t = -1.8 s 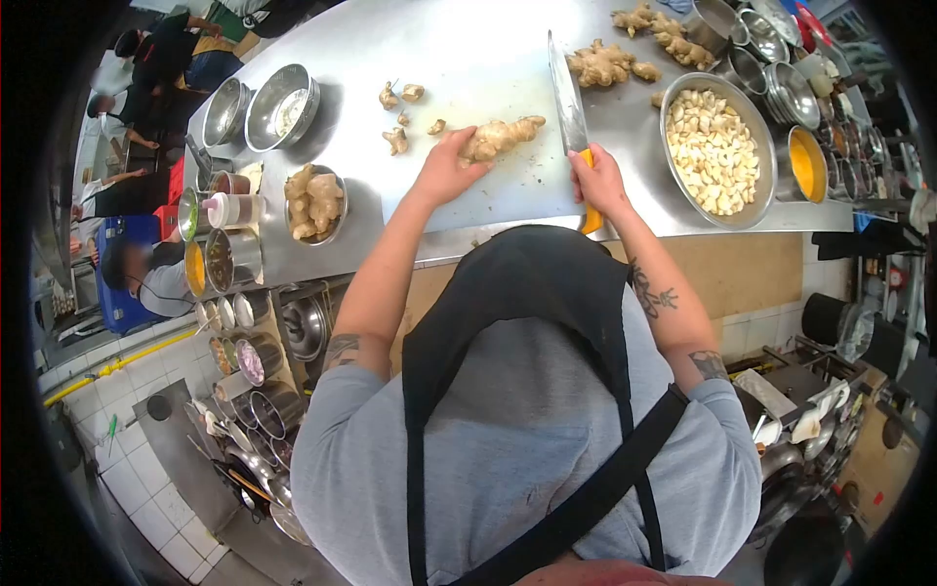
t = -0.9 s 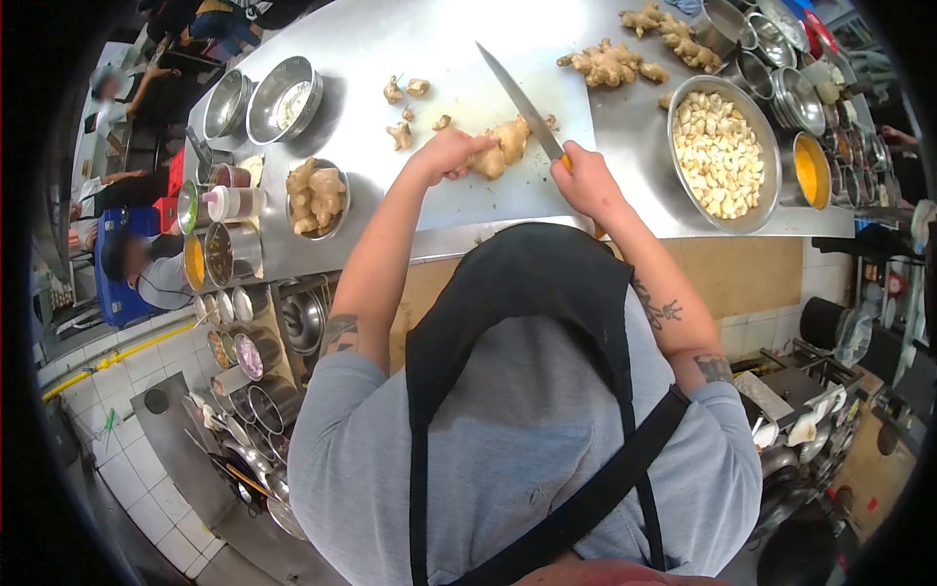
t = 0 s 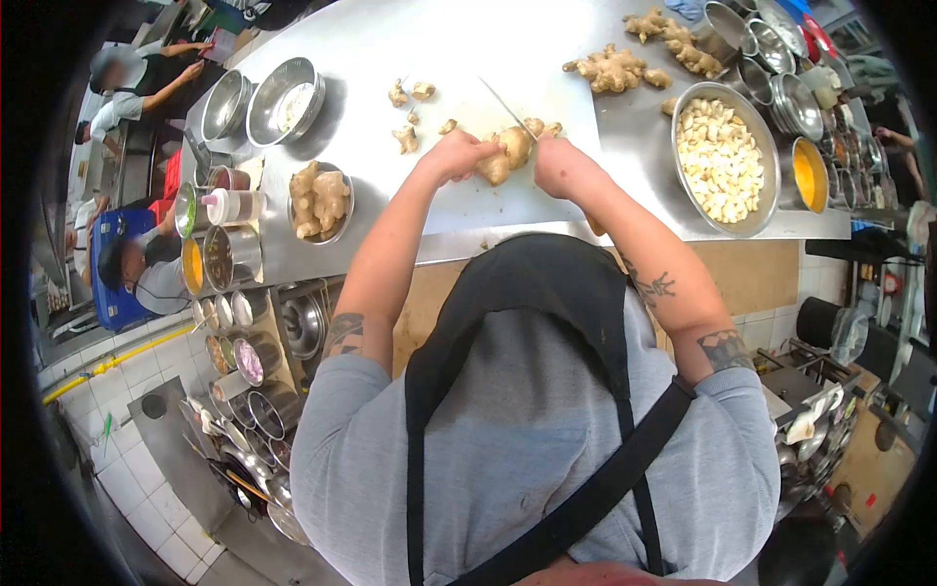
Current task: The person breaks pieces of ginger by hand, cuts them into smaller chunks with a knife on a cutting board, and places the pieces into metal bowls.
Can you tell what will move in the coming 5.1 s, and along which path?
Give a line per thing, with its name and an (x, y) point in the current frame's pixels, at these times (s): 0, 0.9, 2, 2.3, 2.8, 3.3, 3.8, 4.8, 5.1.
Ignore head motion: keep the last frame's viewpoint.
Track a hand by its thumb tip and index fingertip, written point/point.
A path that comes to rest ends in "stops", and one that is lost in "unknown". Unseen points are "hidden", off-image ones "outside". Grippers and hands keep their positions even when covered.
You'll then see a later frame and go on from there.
yellow-handled chef's knife: (530, 133) (566, 110) (573, 119) (573, 129) (545, 135) stops
thick ginger piece: (504, 152) (496, 156) (494, 157) (499, 159) (516, 185) (527, 184) (534, 175) (515, 181) (522, 169)
lobed ginger chunk: hidden hidden hidden hidden hidden hidden (470, 146) (461, 173) (461, 173)
left hand: (504, 149)/(483, 166) (502, 151)/(473, 135) (488, 171)/(457, 128) (500, 188)/(477, 165) (512, 177)/(513, 181) (532, 186)/(516, 184) (483, 160)/(460, 142) (522, 198)/(502, 168) (526, 190)/(507, 154)
right hand: (546, 168)/(547, 158) (575, 138)/(582, 133) (584, 148)/(591, 144) (576, 156)/(586, 145) (529, 200)/(523, 157) (529, 190)/(537, 173) (530, 154)/(538, 157) (537, 165)/(542, 165) (520, 176)/(539, 198)

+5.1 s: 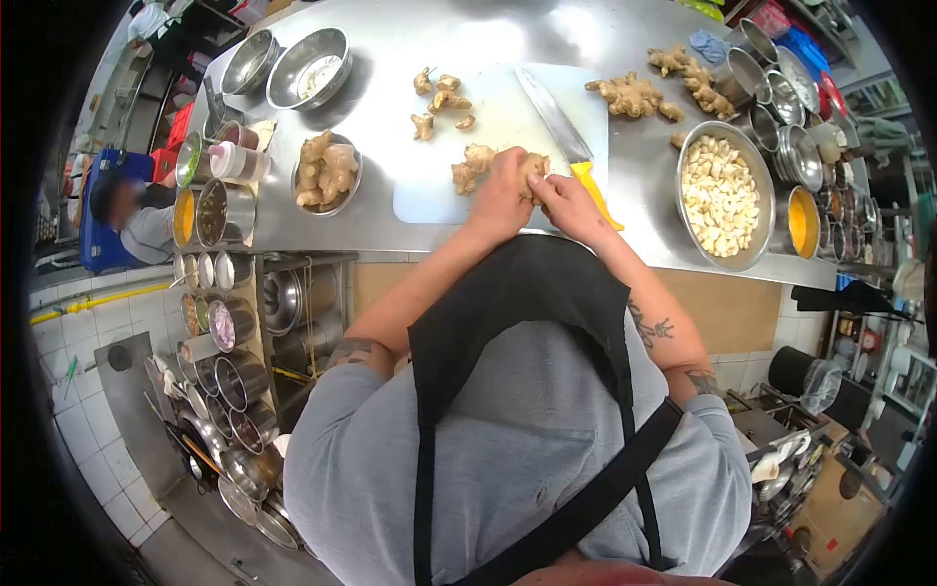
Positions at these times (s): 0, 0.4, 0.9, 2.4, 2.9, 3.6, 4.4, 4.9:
yellow-handled chef's knife: (571, 142) (571, 142) (571, 142) (571, 142) (571, 142) (571, 142) (598, 151) (580, 161)
thick ginger piece: (533, 173) (536, 187) (539, 204) (517, 184) (530, 181) (427, 167) stops
lobed ginger chunk: (473, 168) (473, 168) (473, 168) (473, 168) (473, 168) (473, 168) (523, 168) (578, 159)
left hand: (533, 193)/(522, 156) (533, 146)/(539, 166) (539, 167)/(547, 183) (461, 128)/(442, 114) (530, 205)/(529, 177) (433, 180)/(419, 152) (508, 186)/(506, 163) (557, 174)/(551, 158)
right hand: (531, 178)/(544, 204) (539, 163)/(558, 183) (547, 192)/(550, 199) (542, 189)/(542, 178) (546, 183)/(545, 176) (534, 178)/(520, 147) (597, 179)/(611, 172) (587, 196)/(594, 188)

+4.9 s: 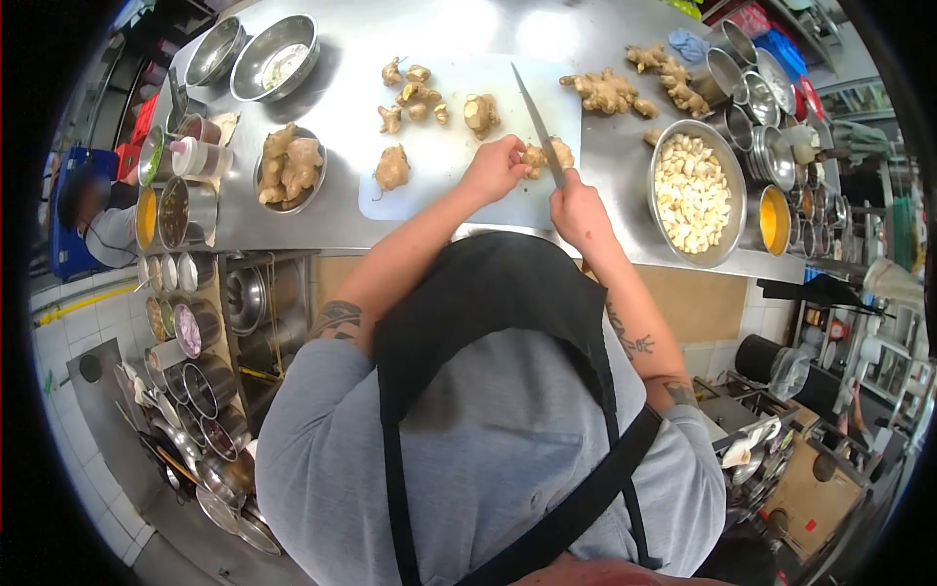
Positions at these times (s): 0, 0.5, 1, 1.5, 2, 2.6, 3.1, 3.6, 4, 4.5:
yellow-handled chef's knife: (552, 157) (542, 152) (571, 136) (585, 154) (580, 167) (578, 170) (577, 171) (577, 153) (539, 114) (536, 114)
pointed ginger chunk with cut face: (480, 114) (480, 114) (480, 114) (480, 114) (480, 114) (480, 114) (481, 107) (492, 124) (480, 180) (474, 175)
small ginger knob: hidden (532, 160) (515, 148) hidden hidden hidden hidden hidden hidden hidden
left hand: (528, 169)/(522, 153) (528, 170)/(522, 155) (519, 168)/(510, 133) (383, 85)/(370, 74) (275, 137)/(255, 141) (332, 138)/(320, 135) (489, 116)/(465, 90) (473, 110)/(498, 104) (469, 176)/(483, 157) (462, 151)/(465, 159)
right hand: (559, 193)/(566, 184) (553, 189)/(560, 179) (571, 167)/(580, 166) (588, 183)/(596, 183) (587, 200)/(595, 199) (579, 202)/(589, 201) (578, 202)/(586, 200) (580, 193)/(588, 183) (559, 145)/(557, 131) (510, 141)/(526, 146)

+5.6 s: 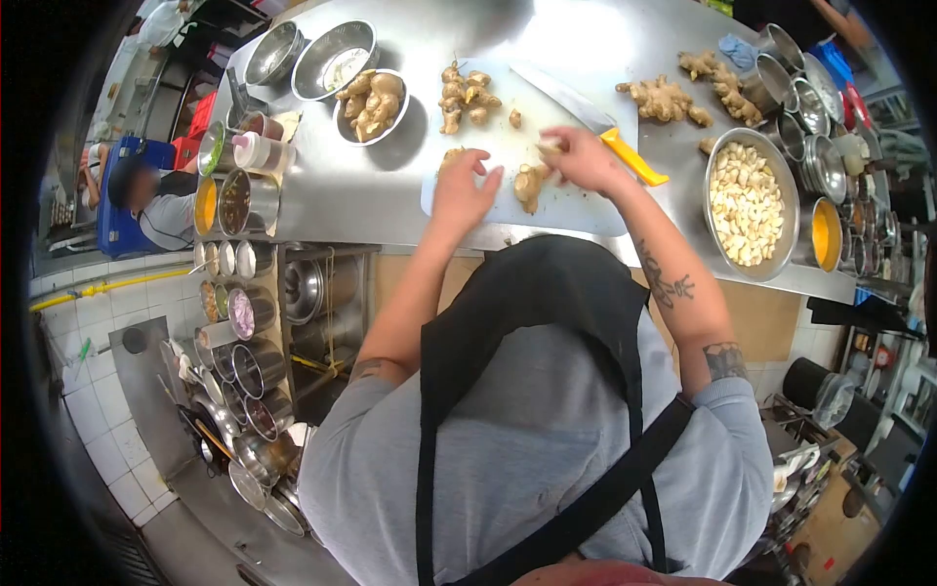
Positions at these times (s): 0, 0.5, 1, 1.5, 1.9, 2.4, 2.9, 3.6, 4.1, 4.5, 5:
thick ginger piece: (451, 160) (456, 176) (515, 176) hidden hidden hidden hidden hidden hidden hidden hidden
lobed ginger chunk: (550, 148) (588, 152) (584, 171) (594, 171) (594, 167) hidden hidden hidden hidden hidden hidden
pointed ginger chunk with cut face: (529, 186) (529, 186) (529, 186) (565, 142) (575, 145) hidden hidden hidden hidden hidden hidden
small steel bowl: (824, 170) (824, 170) (824, 170) (824, 170) (824, 170) (821, 157) (823, 161) (651, 110) (444, 176) (397, 183) (382, 186)
left hand: (499, 173)/(485, 158) (524, 197)/(503, 155) (526, 167)/(525, 162) (575, 172)/(564, 119) (583, 188)/(569, 154) (582, 199)/(568, 166) (531, 204)/(508, 181) (523, 175)/(499, 138) (395, 188)/(382, 176) (362, 207)/(358, 202) (359, 164)/(345, 155)
right hand: (547, 157)/(541, 144) (591, 173)/(582, 148) (579, 187)/(580, 157) (585, 187)/(586, 159) (766, 134)/(763, 126) (816, 168)/(822, 172) (821, 176)/(830, 178) (675, 165)/(674, 156) (490, 197)/(479, 191) (482, 185)/(481, 181) (628, 168)/(634, 154)

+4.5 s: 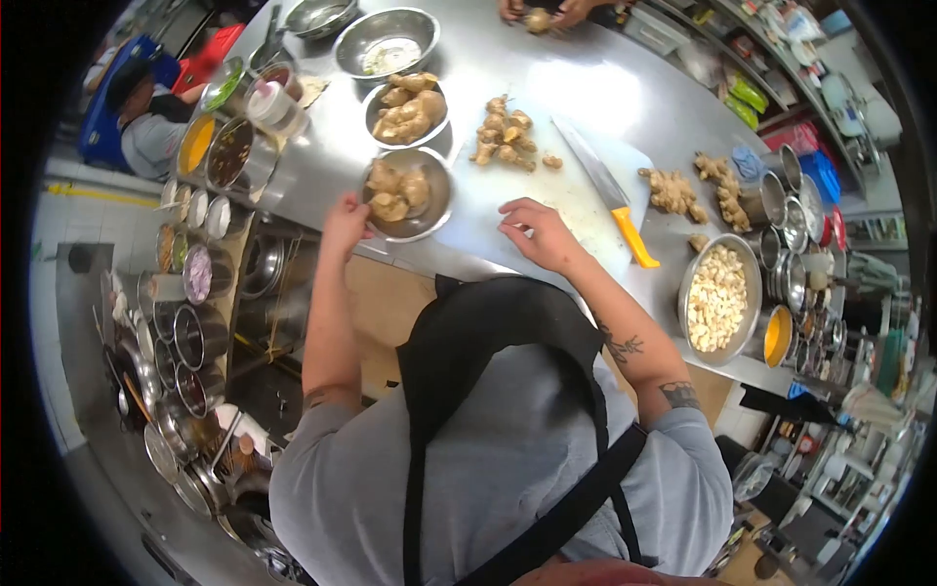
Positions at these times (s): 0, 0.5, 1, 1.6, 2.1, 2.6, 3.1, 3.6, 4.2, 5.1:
yellow-handled chef's knife: (609, 192) (605, 190) (584, 219) (586, 232) (625, 233) (617, 225) (626, 239) (615, 223) (621, 234) (611, 267)
large branched ginger root: (671, 192) (671, 192) (674, 191) (657, 204) (574, 219) (574, 219) (579, 224) (572, 229) (556, 204) (563, 204)
left hand: (366, 206)/(362, 199) (387, 164)/(373, 149) (679, 201)/(661, 216) (654, 186)/(633, 191) (527, 209)/(516, 228) (513, 211)/(504, 218) (556, 214)/(524, 179) (538, 226)/(526, 188) (533, 215)/(505, 191) (537, 196)/(521, 173)
right hand: (505, 229)/(504, 224) (628, 246)/(637, 236) (597, 282)/(608, 266) (598, 285)/(614, 262) (626, 278)/(638, 258) (610, 268)/(624, 247) (618, 258)/(631, 257) (613, 245)/(623, 241) (616, 253)/(625, 247) (627, 304)/(630, 275)

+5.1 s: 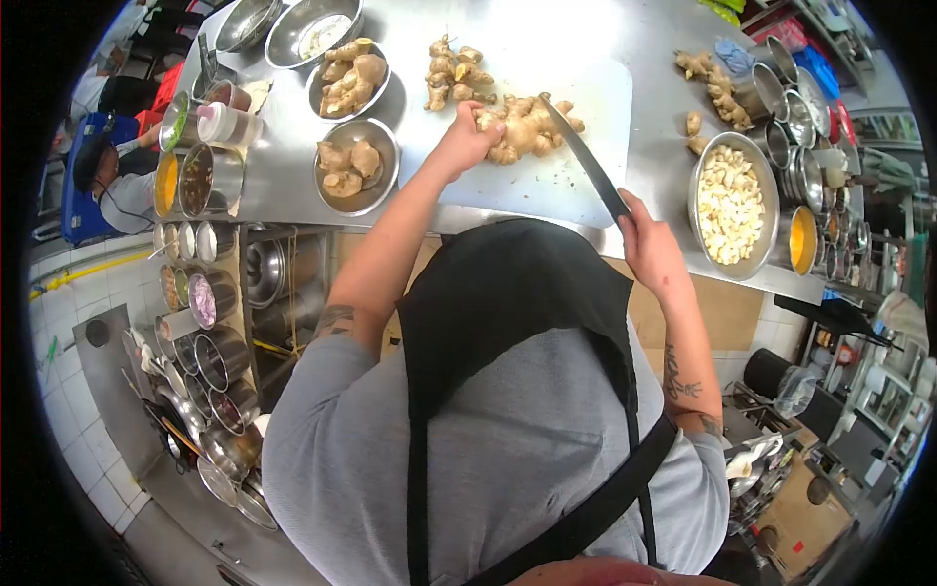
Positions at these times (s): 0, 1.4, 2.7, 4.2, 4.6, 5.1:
yellow-handled chef's knife: (603, 186) (596, 196) (601, 195) (600, 131) stops
large branched ginger root: (527, 127) (538, 136) (544, 128) (535, 169) (537, 192) (534, 195)
left hand: (503, 126)/(482, 108) (528, 157)/(509, 116) (534, 156)/(520, 115) (515, 166)/(512, 145) (520, 190)/(515, 168) (518, 192)/(514, 170)
right hand: (626, 223)/(623, 191) (649, 263)/(613, 195) (647, 259)/(620, 202) (548, 167)/(551, 160) (552, 190)/(548, 179) (555, 189)/(549, 180)

